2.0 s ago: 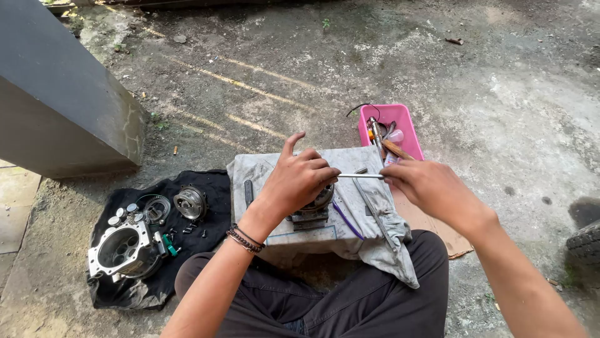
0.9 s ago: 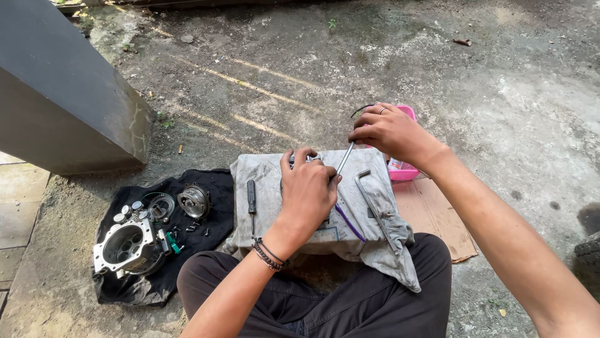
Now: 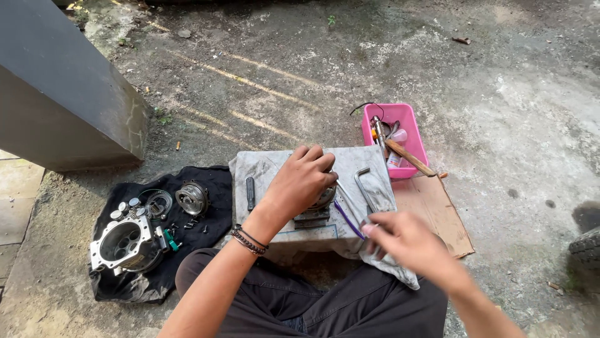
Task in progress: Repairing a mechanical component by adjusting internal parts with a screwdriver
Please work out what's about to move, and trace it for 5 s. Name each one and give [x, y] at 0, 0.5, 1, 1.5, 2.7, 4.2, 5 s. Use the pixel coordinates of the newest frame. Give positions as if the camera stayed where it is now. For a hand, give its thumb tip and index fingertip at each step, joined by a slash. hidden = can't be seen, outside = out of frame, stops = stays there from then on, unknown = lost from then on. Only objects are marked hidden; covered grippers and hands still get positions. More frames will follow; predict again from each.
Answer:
long silver L-shaped hex wrench: [354, 208] [315, 230] [369, 181] [353, 157] [304, 225] [345, 153] [329, 232]
left hand: [325, 180]/[328, 178] [332, 178]/[349, 169] [333, 177]/[335, 175] [337, 176]/[331, 173] [325, 182]/[338, 175] [334, 173]/[332, 176] [318, 187]/[324, 177]
right hand: [369, 231]/[363, 243] [307, 237]/[300, 251] [396, 189]/[392, 176] [371, 144]/[368, 139] [297, 232]/[290, 239] [355, 138]/[353, 133] [325, 242]/[318, 262]

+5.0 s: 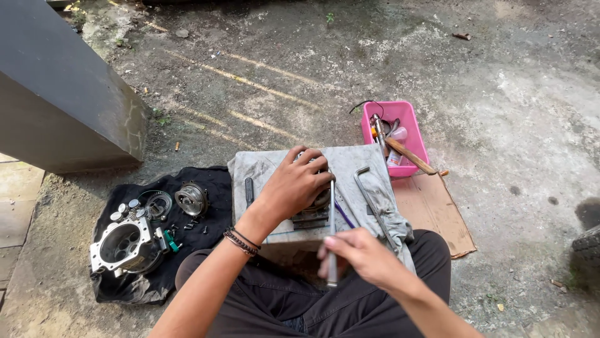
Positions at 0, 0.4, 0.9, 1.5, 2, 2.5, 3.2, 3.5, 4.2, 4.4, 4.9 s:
long silver L-shaped hex wrench: [332, 231] [304, 226] [370, 180] [352, 159] [358, 164] [306, 229] [356, 217] [369, 188] [352, 157] [345, 153] [364, 180]
left hand: [321, 186]/[327, 176] [323, 184]/[338, 176] [336, 176]/[337, 174] [332, 176]/[328, 176] [335, 176]/[330, 178] [323, 185]/[328, 179] [326, 181]/[337, 171] [334, 180]/[329, 180] [333, 176]/[331, 175] [334, 175]/[332, 177] [335, 180]/[332, 177]
right hand: [328, 241]/[321, 261] [299, 229]/[285, 243] [397, 191]/[393, 180] [369, 147]/[366, 143] [379, 158]/[380, 159] [299, 236]/[296, 247] [363, 235]/[349, 238] [391, 197]/[395, 200] [372, 146]/[368, 139] [356, 138]/[354, 132] [390, 189]/[386, 182]

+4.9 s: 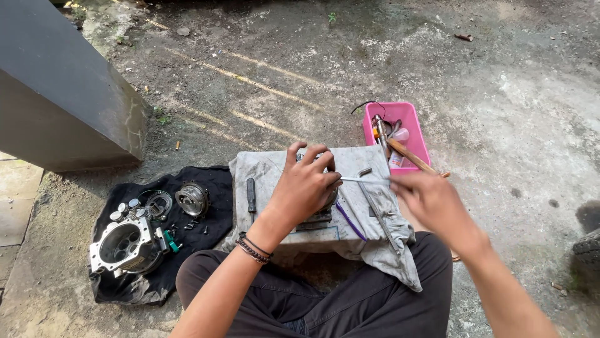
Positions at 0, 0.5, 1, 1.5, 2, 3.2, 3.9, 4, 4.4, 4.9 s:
long silver L-shaped hex wrench: [367, 180] [310, 233] [361, 227] [374, 173] [357, 155] [355, 157] [326, 236] [318, 233] [344, 238] [375, 181]
left hand: [337, 181]/[335, 178] [326, 190]/[337, 180] [328, 184]/[341, 176] [335, 179]/[334, 177] [335, 177]/[333, 176] [335, 179]/[334, 177] [324, 188]/[332, 181] [323, 188]/[331, 180] [330, 188]/[339, 182] [336, 181]/[336, 176]
right hand: [393, 189]/[388, 183] [297, 244]/[288, 265] [364, 250]/[352, 256] [406, 173]/[401, 169] [378, 139]/[378, 138] [374, 146]/[373, 144] [322, 260]/[319, 268] [309, 254]/[305, 259] [343, 261]/[337, 267] [412, 190]/[401, 176]

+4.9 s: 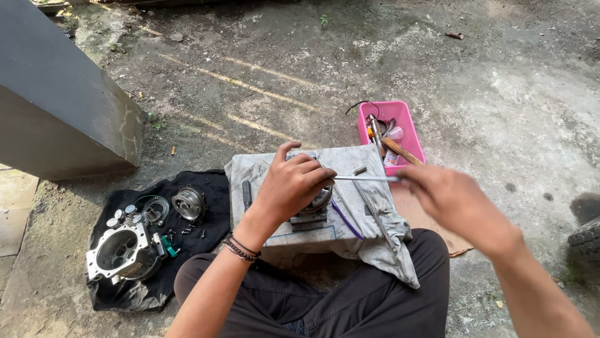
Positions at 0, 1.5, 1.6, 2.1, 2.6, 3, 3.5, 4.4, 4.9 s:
long silver L-shaped hex wrench: [368, 178] [300, 227] [298, 227] [366, 197] [362, 169] [354, 164] [342, 154] [331, 232] [327, 236]
left hand: [330, 180]/[330, 175] [322, 188]/[330, 185] [322, 188]/[333, 181] [326, 178]/[334, 175] [331, 178]/[331, 174] [330, 181]/[325, 181] [329, 179]/[324, 178] [320, 190]/[326, 181] [322, 183]/[339, 174]
right hand: [405, 186]/[394, 173] [284, 248]/[277, 253] [284, 243]/[276, 248] [398, 218]/[386, 205] [393, 165]/[390, 166] [379, 151]/[372, 151] [359, 137]/[356, 135] [327, 267]/[327, 277] [317, 270]/[305, 268]

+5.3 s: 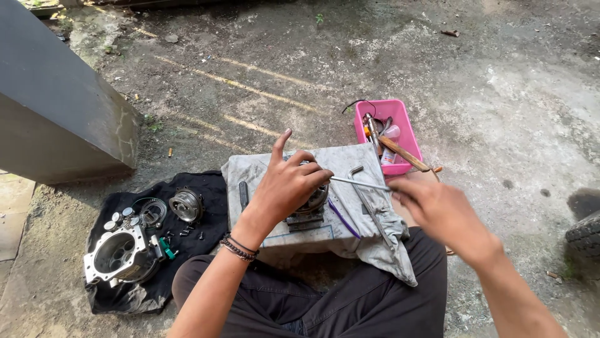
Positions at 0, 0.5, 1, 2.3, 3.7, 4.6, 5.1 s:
long silver L-shaped hex wrench: [366, 184] [354, 162] [335, 149] [316, 231] [363, 166] [292, 225] [311, 232]
left hand: [328, 177]/[327, 174] [328, 178]/[324, 177] [326, 175]/[323, 174] [320, 186]/[330, 179] [331, 180]/[326, 179] [317, 190]/[326, 183] [325, 184]/[334, 176]
right hand: [396, 194]/[389, 185] [382, 150]/[376, 147] [348, 127]/[347, 126] [299, 266]/[300, 279] [394, 160]/[389, 159] [272, 248]/[260, 258] [301, 263]/[293, 271]

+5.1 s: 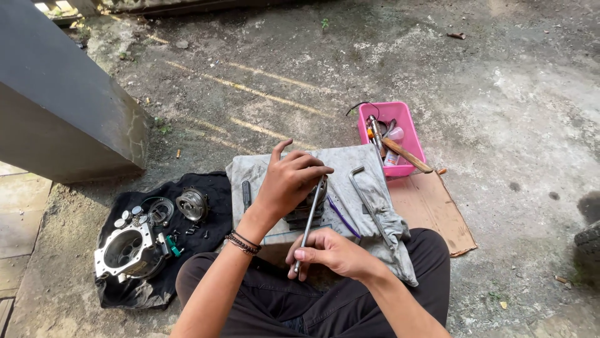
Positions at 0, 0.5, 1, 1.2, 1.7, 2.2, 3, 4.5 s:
long silver L-shaped hex wrench: [308, 225] [342, 220] [372, 180] [369, 167] [360, 158] [353, 149] [343, 146] [352, 210]
left hand: [321, 178]/[331, 171] [319, 182]/[328, 175] [334, 175]/[335, 170] [335, 172]/[334, 167] [333, 171]/[332, 169] [330, 171]/[328, 171] [331, 173]/[331, 172] [321, 174]/[331, 170]
right hand: [297, 255]/[291, 263] [353, 249]/[345, 249] [404, 189]/[393, 189] [403, 166]/[395, 163] [388, 148]/[385, 150] [373, 131]/[372, 136] [351, 123]/[351, 129] [367, 240]/[370, 250]

